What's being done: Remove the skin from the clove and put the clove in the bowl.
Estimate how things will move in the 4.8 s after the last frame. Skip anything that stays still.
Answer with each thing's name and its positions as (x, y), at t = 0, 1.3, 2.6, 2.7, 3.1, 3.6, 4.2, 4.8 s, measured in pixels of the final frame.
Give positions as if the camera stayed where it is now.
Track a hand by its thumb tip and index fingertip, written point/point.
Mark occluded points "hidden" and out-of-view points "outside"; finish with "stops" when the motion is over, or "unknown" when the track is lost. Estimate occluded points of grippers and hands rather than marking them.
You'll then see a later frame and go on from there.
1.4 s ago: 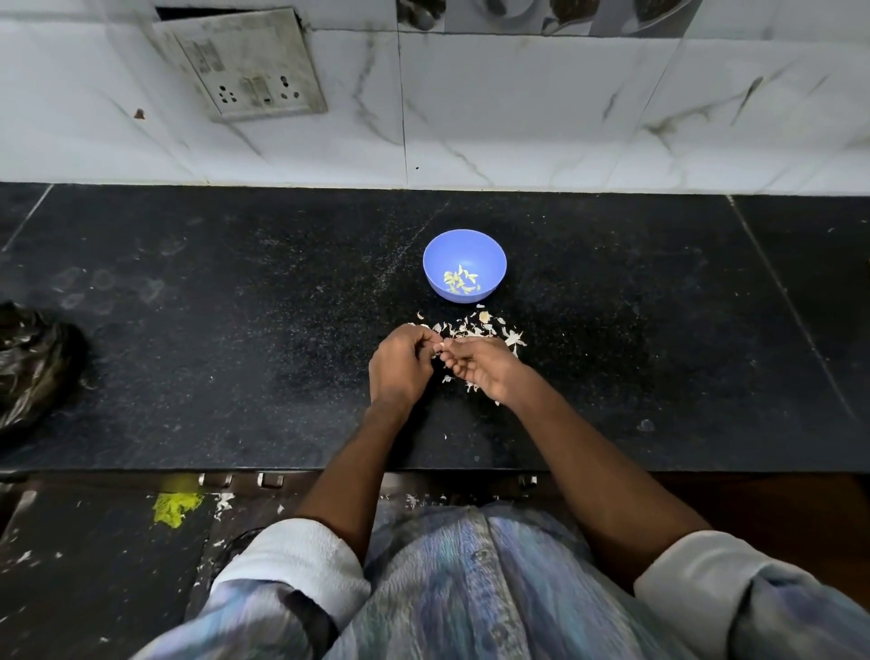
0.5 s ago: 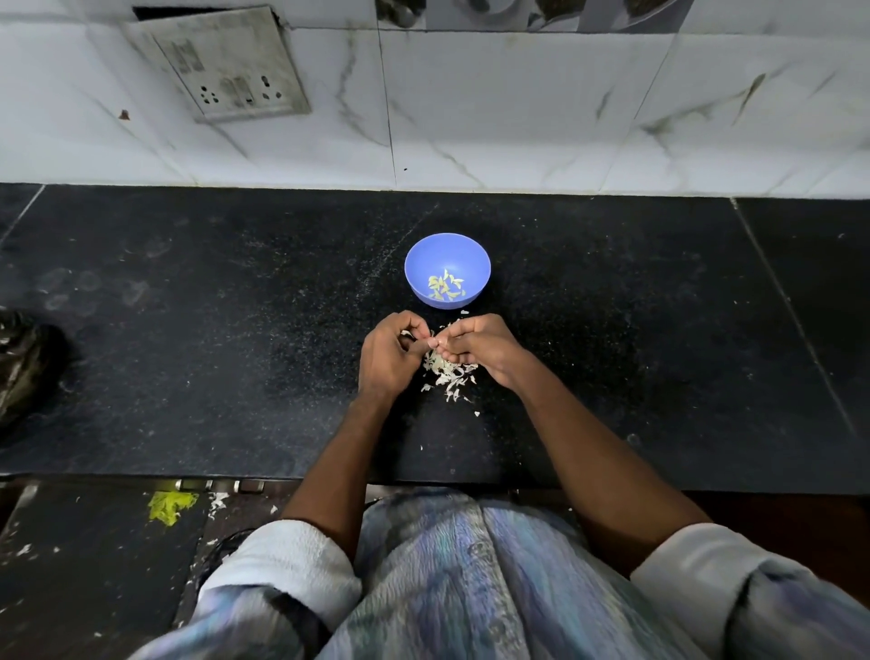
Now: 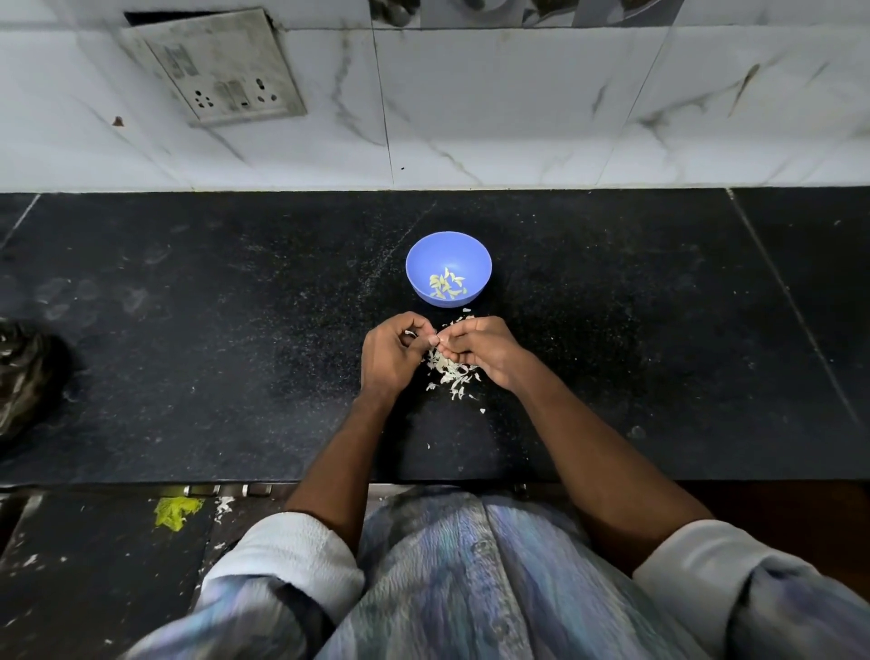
small garlic clove: (434, 339) (439, 336) (426, 326) (427, 325) (432, 324) (429, 317) (424, 319) (429, 326)
left hand: (435, 338)/(432, 339) (435, 335)/(437, 335) (420, 330)/(422, 329) (422, 331)/(424, 330) (421, 333)/(427, 327) (422, 323)/(426, 318) (419, 324)/(425, 319) (429, 331)/(429, 321)
right hand: (444, 346)/(439, 342) (446, 343)/(440, 341) (429, 329)/(423, 322) (432, 324)/(426, 319) (436, 323)/(432, 315) (435, 323)/(433, 318) (434, 326)/(427, 328) (431, 328)/(436, 335)

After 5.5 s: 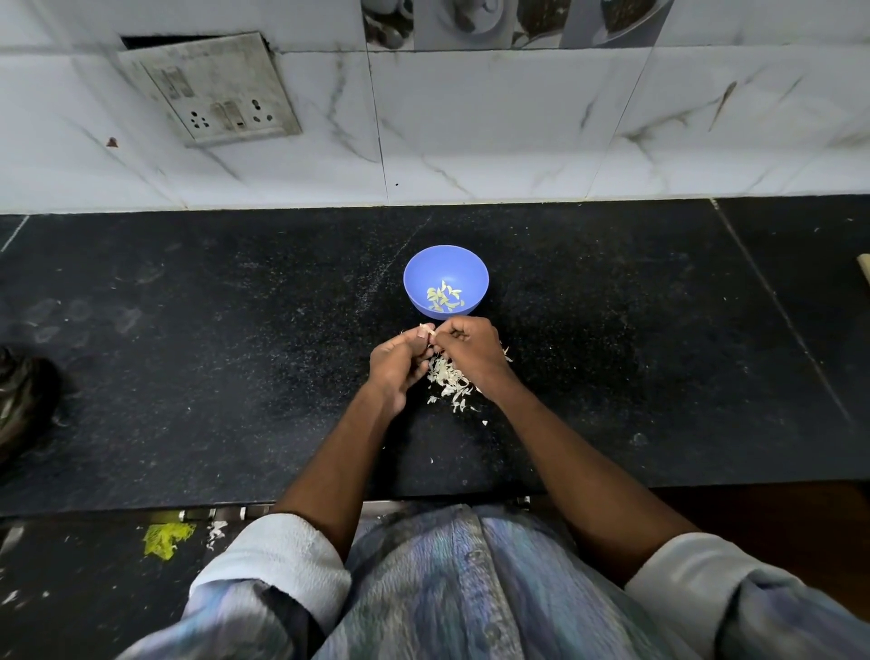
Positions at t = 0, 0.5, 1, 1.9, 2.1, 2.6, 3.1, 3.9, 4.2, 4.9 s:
small garlic clove: (431, 331) (433, 335) (430, 336) (431, 328) (433, 328) (443, 323) (452, 291) hidden hidden hidden
left hand: (424, 340)/(431, 330) (427, 342)/(431, 340) (425, 338)/(427, 341) (420, 333)/(428, 337) (421, 326)/(427, 328) (426, 330)/(441, 335) (433, 349)/(448, 347) (378, 342)/(388, 334) (389, 342)/(399, 332) (374, 365)/(385, 358)
right hand: (437, 342)/(434, 347) (438, 340)/(434, 333) (431, 340)/(435, 339) (435, 341)/(432, 337) (435, 335)/(430, 336) (444, 326)/(443, 325) (453, 291)/(460, 297) (422, 351)/(411, 338) (428, 346)/(415, 337) (416, 379)/(402, 381)

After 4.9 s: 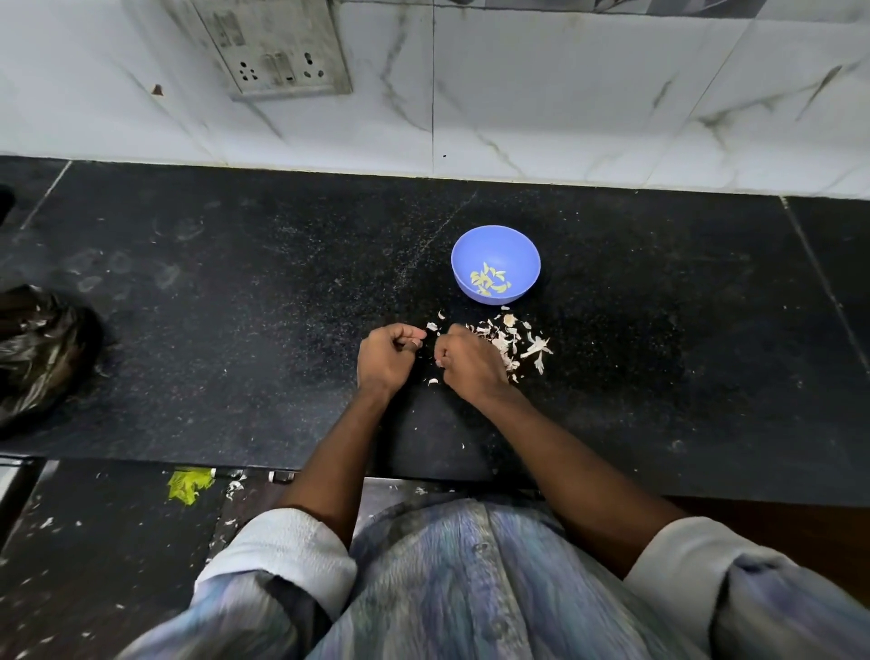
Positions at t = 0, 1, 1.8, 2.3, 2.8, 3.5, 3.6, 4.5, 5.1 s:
left hand: (410, 345)/(422, 339) (426, 356)/(441, 355) (462, 333)/(469, 327) (463, 331)/(469, 327) (472, 335)/(469, 347) (468, 328)/(478, 326) (468, 329)/(476, 327) (473, 332)/(477, 322) (459, 333)/(469, 331)
right hand: (453, 363)/(439, 363) (491, 341)/(483, 334) (473, 329)/(471, 335) (479, 339)/(475, 333) (482, 344)/(474, 336) (481, 334)/(472, 332) (481, 334)/(473, 332) (488, 342)/(476, 337) (485, 339)/(478, 338)

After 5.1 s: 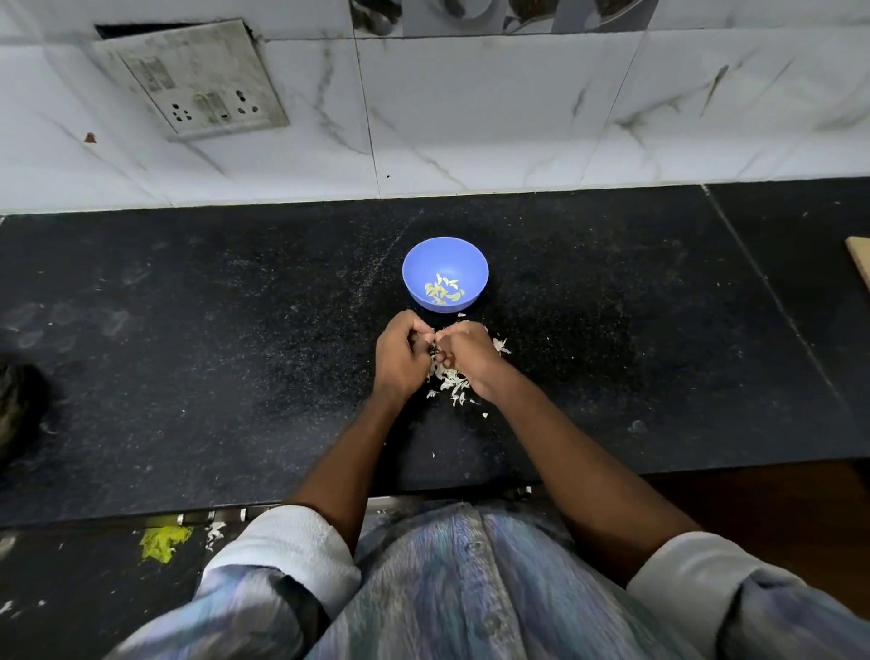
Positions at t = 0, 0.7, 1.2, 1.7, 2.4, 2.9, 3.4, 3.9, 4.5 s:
left hand: (417, 343)/(426, 340) (416, 340)/(429, 339) (429, 331)/(439, 328) (432, 329)/(433, 327) (428, 330)/(431, 315) (424, 336)/(425, 319) (428, 335)/(425, 317) (433, 331)/(421, 308) (432, 332)/(418, 313)
right hand: (443, 346)/(436, 346) (447, 350)/(435, 343) (447, 328)/(442, 329) (446, 328)/(440, 329) (443, 338)/(437, 332) (442, 343)/(438, 333) (438, 336)/(438, 338) (451, 344)/(441, 340) (446, 339)/(440, 340)

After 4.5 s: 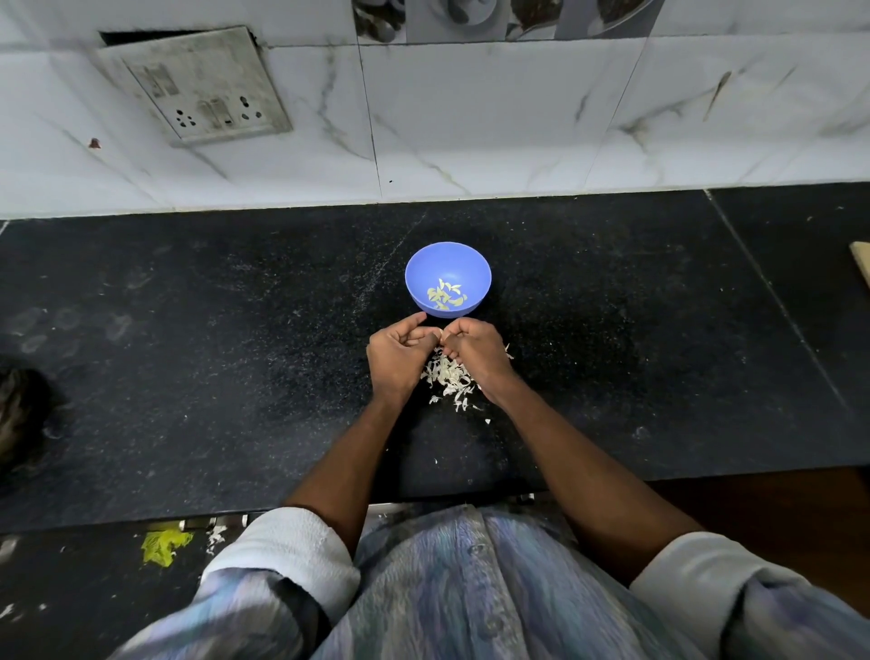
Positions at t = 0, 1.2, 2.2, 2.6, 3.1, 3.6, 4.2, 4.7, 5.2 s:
left hand: (435, 338)/(421, 318) (437, 335)/(426, 314) (433, 336)/(442, 320) (433, 338)/(441, 335) (432, 349)/(442, 341) (431, 340)/(431, 332) (425, 340)/(430, 337) (389, 362)/(392, 343) (404, 359)/(427, 350)
right hand: (449, 344)/(443, 346) (450, 342)/(446, 348) (451, 336)/(444, 347) (449, 340)/(440, 344) (448, 343)/(442, 342) (451, 335)/(445, 338) (457, 341)/(458, 350) (456, 369)/(457, 345) (462, 330)/(453, 326)

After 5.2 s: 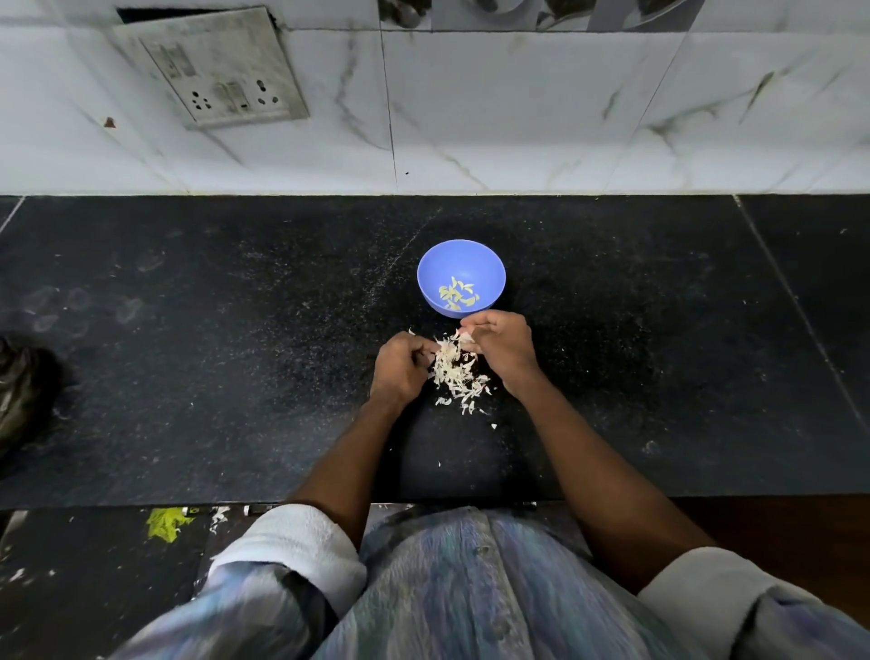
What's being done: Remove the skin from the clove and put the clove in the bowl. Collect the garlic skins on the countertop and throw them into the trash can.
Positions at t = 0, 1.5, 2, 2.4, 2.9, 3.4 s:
pile of garlic skins: (458, 370) (458, 389) (453, 389) (447, 397) (432, 395) (424, 387)
left hand: (412, 358)/(435, 350) (448, 340)/(445, 316) (397, 397)/(388, 368) (397, 347)/(412, 333) (380, 353)/(397, 340) (359, 375)/(389, 356)
right hand: (473, 332)/(464, 327) (456, 343)/(452, 319) (488, 360)/(492, 337) (432, 444)/(478, 372) (409, 409)/(423, 351) (412, 378)/(421, 376)

